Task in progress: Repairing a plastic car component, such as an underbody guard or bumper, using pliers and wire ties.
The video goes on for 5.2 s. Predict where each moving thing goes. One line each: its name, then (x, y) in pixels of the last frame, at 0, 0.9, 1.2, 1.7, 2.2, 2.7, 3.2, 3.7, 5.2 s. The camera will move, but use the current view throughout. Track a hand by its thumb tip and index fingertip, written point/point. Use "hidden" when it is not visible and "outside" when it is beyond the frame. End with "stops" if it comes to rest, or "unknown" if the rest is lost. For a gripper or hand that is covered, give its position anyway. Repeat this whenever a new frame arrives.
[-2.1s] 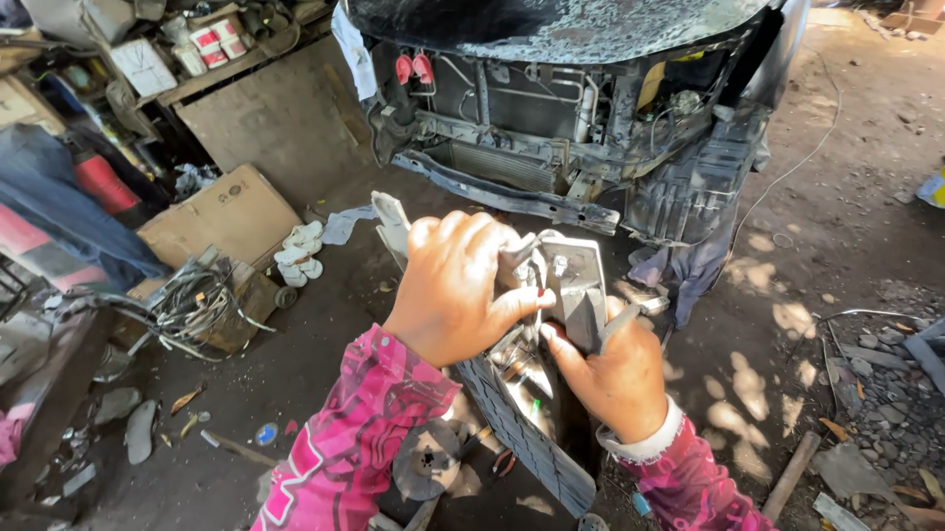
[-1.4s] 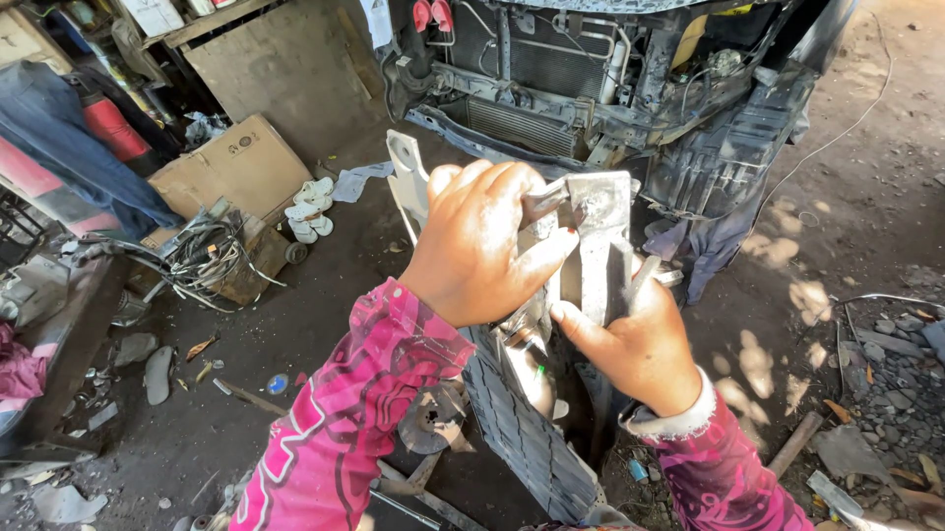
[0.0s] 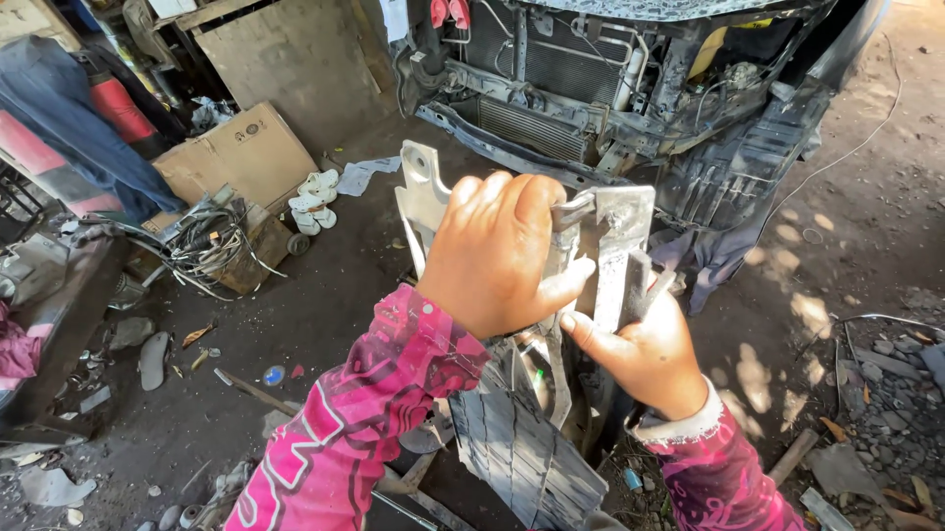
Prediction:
gray plastic car guard: (539, 354) (558, 367) (562, 363) (545, 368) (528, 376) (524, 383) (512, 392) stops
left hand: (583, 269)/(557, 195) (554, 304)/(582, 221) (551, 326)/(584, 217) (537, 362)/(554, 274) (530, 377)/(545, 318) (517, 389)/(527, 336) (505, 386)/(518, 330) (508, 381)/(520, 340) (490, 378)/(505, 341)
right hand: (566, 318)/(578, 274) (579, 325)/(582, 286) (576, 343)/(572, 291) (550, 369)/(546, 343) (538, 387)/(529, 369) (525, 387)/(514, 358) (523, 369)/(530, 352) (527, 371)/(521, 338) (519, 382)/(516, 342)

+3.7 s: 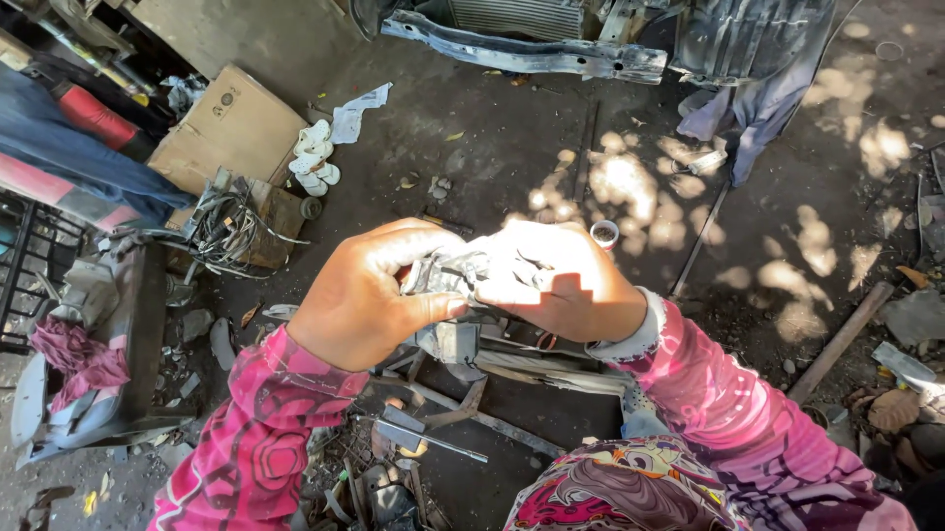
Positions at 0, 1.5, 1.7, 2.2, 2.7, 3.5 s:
gray plastic car guard: (472, 317) (470, 321) (476, 313) (393, 286) (371, 327) (556, 304)
left hand: (462, 310)/(468, 266) (445, 311)/(453, 270) (425, 312)/(426, 269) (337, 288)/(316, 249) (328, 345)/(305, 309) (547, 370)/(515, 352)
right hand: (484, 295)/(471, 263) (478, 309)/(473, 267) (568, 273)/(553, 194) (585, 356)/(581, 348) (552, 423)/(546, 412) (652, 353)/(644, 346)

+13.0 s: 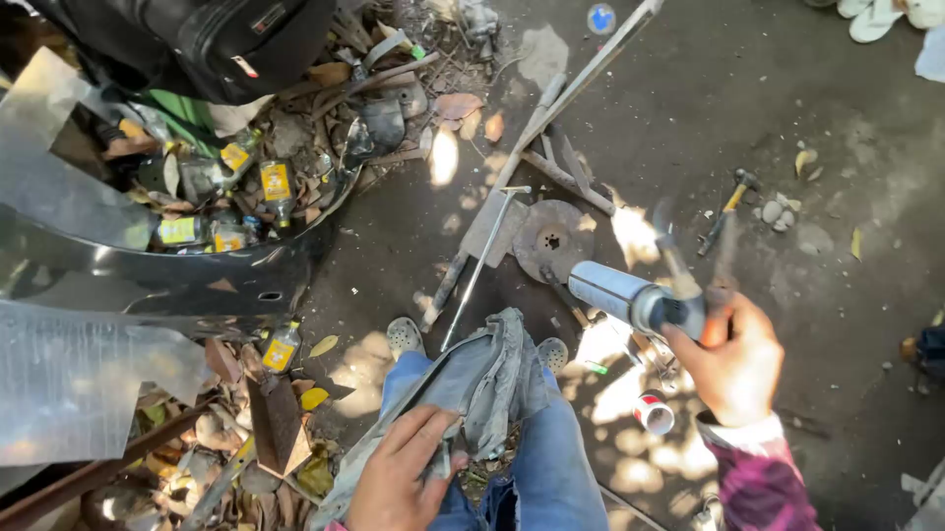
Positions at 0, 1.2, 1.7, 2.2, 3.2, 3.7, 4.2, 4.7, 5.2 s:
gray plastic car guard: (458, 398) hidden hidden (464, 467) (406, 507) (397, 509) (401, 512) (413, 514) (406, 509)
orange-handled pliers: (721, 295) (571, 320) (579, 318) (616, 424) outside outside outside outside (476, 526)
butane canister with torch head: (628, 296) (565, 323) (575, 320) (546, 332) stops
right hand: (670, 328)/(714, 307) (566, 346)/(588, 323) (573, 348)/(594, 324) (622, 478)/(591, 427) outside outside outside outside outside

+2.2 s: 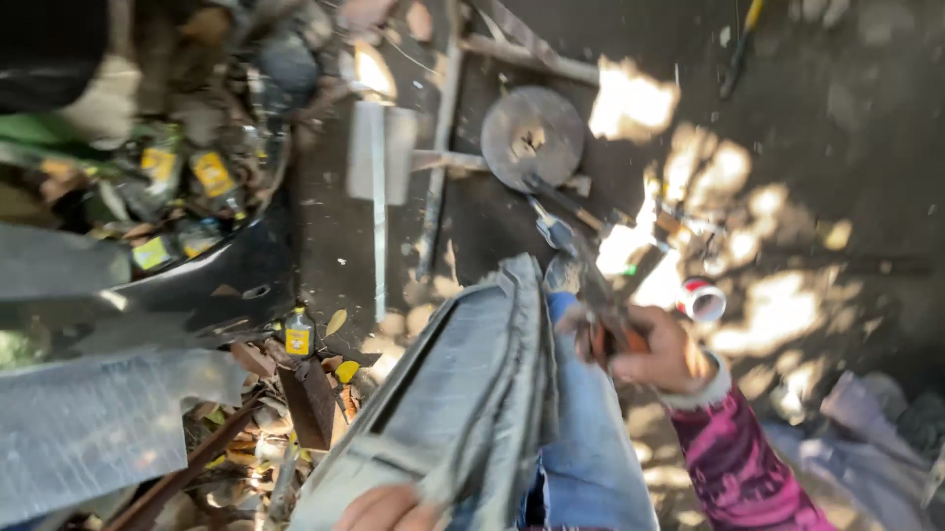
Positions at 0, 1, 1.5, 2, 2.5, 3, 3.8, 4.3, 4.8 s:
gray plastic car guard: (450, 398) (383, 460) (374, 464) (379, 467) (391, 466) stops
orange-handled pliers: (602, 313) (450, 515) (469, 496) (461, 518) outside (455, 464) (496, 474) outside outside
left hand: (424, 526)/(428, 502) outside/(456, 524) outside/(457, 523) outside/(456, 521) outside/(454, 521) outside/(458, 526) stops
right hand: (617, 371)/(577, 323) outside/(448, 515) outside/(477, 517) outside/(455, 520) outside outside/(462, 490) outside/(487, 500) outside outside

